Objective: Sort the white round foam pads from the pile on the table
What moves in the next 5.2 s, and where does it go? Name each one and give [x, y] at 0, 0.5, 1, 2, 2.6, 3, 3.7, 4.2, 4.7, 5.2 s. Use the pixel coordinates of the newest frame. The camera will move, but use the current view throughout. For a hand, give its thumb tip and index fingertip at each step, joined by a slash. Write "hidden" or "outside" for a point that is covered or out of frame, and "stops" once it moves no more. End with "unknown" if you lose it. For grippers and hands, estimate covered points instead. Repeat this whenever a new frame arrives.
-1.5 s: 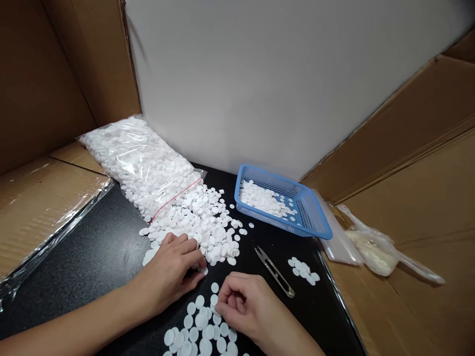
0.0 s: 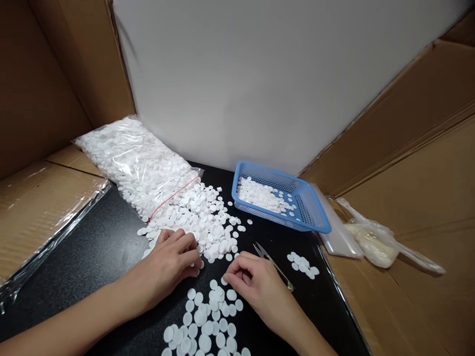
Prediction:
white round foam pad: hidden hidden hidden [226, 261] [226, 267] [218, 287] hidden hidden hidden hidden
left hand: [194, 267]/[196, 271] [190, 277]/[193, 275] [190, 278]/[186, 289] [189, 262]/[190, 268] [183, 260]/[193, 271] [189, 276]/[192, 284] [182, 278]/[187, 279] [186, 270]/[183, 280] [183, 270]/[183, 282] [180, 280]/[180, 287]
right hand: [228, 273]/[229, 285] [223, 280]/[216, 291] [205, 268]/[203, 280] [234, 265]/[231, 274] [229, 266]/[229, 272] [226, 280]/[221, 290] [214, 265]/[212, 276] [205, 270]/[198, 268] [209, 266]/[207, 278] [194, 281]/[189, 280]

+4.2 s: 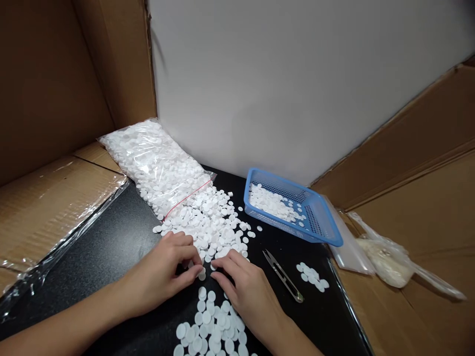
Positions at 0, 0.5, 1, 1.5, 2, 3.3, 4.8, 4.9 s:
left hand: [201, 267]/[197, 277] [197, 267]/[197, 279] [193, 276]/[193, 283] [191, 263]/[195, 273] [195, 316]/[190, 297] [193, 265]/[197, 273] [196, 269]/[205, 281] [194, 267]/[204, 278]
right hand: [217, 269]/[211, 267] [222, 266]/[219, 277] [206, 279]/[202, 277] [209, 279]/[211, 287] [210, 273]/[207, 275] [237, 266]/[230, 276] [232, 267]/[229, 276] [233, 274]/[234, 283]

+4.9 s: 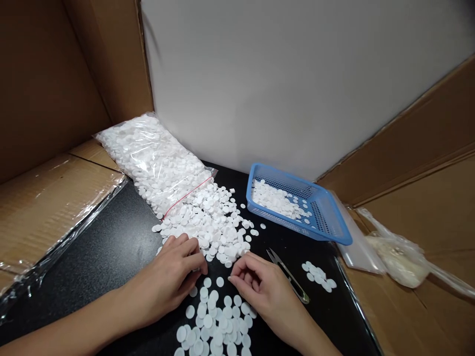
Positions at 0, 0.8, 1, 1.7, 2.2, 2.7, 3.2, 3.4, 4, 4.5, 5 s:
metal thread snips: [289, 276] [286, 273] [293, 259] [257, 280] [251, 288] [247, 292] [264, 275] [270, 269] [282, 257] [294, 271] [294, 271]
white round foam pad: hidden [219, 277] [244, 274] [240, 272] [242, 286] [240, 291] [241, 290] [243, 291] hidden hidden hidden
left hand: [194, 268]/[204, 279] [222, 272]/[218, 279] [258, 276]/[244, 264] [253, 270]/[244, 274] [264, 288]/[253, 296] [256, 304]/[253, 311] [250, 291]/[252, 298] [249, 289]/[255, 298] [225, 332]/[228, 351] [190, 257]/[194, 269] [202, 268]/[198, 282]
right hand: [234, 274]/[236, 284] [285, 272]/[283, 267] [297, 261]/[280, 251] [263, 287]/[246, 254] [259, 293]/[240, 265] [259, 293]/[238, 273] [270, 272]/[252, 252] [291, 254]/[274, 234] [274, 253]/[275, 258] [247, 260]/[230, 254] [229, 275]/[231, 284]

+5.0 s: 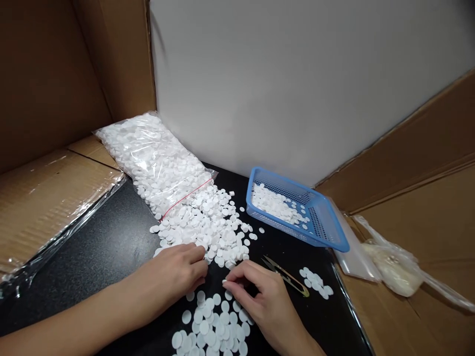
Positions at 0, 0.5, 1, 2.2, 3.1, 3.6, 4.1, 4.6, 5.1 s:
left hand: [200, 271]/[196, 285] [196, 278]/[203, 280] [198, 272]/[200, 282] [207, 274]/[210, 290] [208, 267]/[222, 270] [207, 268]/[209, 277] [211, 266]/[219, 268] [205, 273]/[211, 278] [202, 277]/[207, 271]
right hand: [228, 279]/[229, 288] [227, 283]/[226, 297] [248, 273]/[243, 280] [241, 276]/[243, 284] [246, 269]/[236, 263] [237, 270]/[239, 276] [257, 258]/[249, 262] [235, 265]/[232, 270] [236, 279]/[236, 289]

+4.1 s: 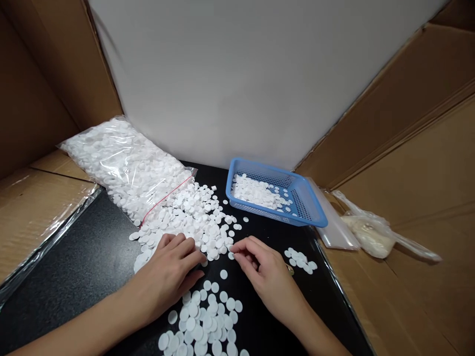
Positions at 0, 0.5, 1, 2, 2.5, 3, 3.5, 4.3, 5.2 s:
metal thread snips: [288, 268] [288, 268] [288, 268] [288, 268] [288, 268] [288, 268] [262, 255] hidden [202, 287]
white round foam pad: hidden hidden hidden hidden [198, 269] [196, 268] [196, 276] [194, 271] [203, 285]
left hand: [196, 267]/[204, 267] [191, 275]/[196, 279] [188, 279]/[191, 273] [192, 273]/[197, 271] [187, 269]/[192, 278] [200, 264]/[198, 269] [206, 278]/[199, 274] [202, 265]/[199, 270] [213, 283]/[211, 286]
right hand: [239, 251]/[232, 256] [219, 261]/[216, 267] [221, 275]/[220, 286] [215, 284]/[223, 289] [227, 274]/[214, 277] [216, 274]/[208, 273] [268, 255]/[263, 248] [231, 270]/[217, 241] [223, 288]/[205, 265]

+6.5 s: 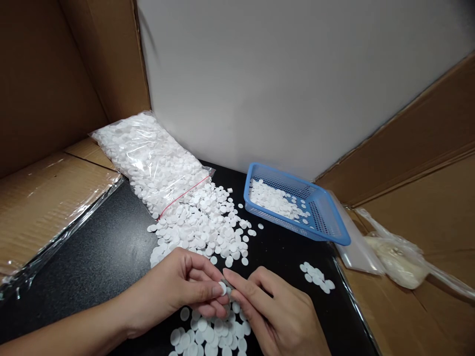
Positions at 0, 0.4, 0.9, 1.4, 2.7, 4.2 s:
metal thread snips: [231, 290] [277, 254] [280, 259] [290, 272] stops
white round foam pad: [222, 289] [218, 285] [222, 300] hidden hidden hidden
left hand: [237, 285]/[230, 294] [223, 282]/[224, 291] [228, 302]/[232, 310] [200, 258]/[209, 265] [209, 260]/[211, 266] [202, 262]/[211, 264]
right hand: [239, 288]/[221, 268] [277, 256]/[272, 249] [276, 258]/[282, 263] [235, 267]/[229, 268] [245, 269]/[245, 283] [250, 255]/[249, 267]

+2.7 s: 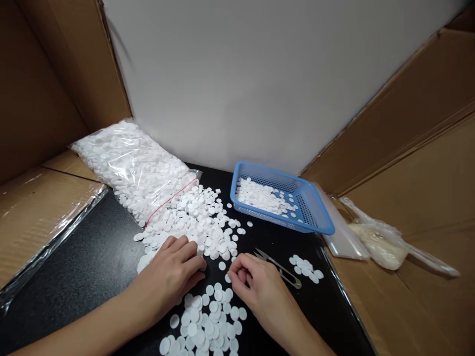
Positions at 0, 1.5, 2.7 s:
left hand: [199, 265]/[202, 272] [192, 268]/[201, 269] [183, 307]/[188, 313]
right hand: [235, 271]/[235, 285] [239, 256]/[239, 268] [211, 315]/[213, 307]

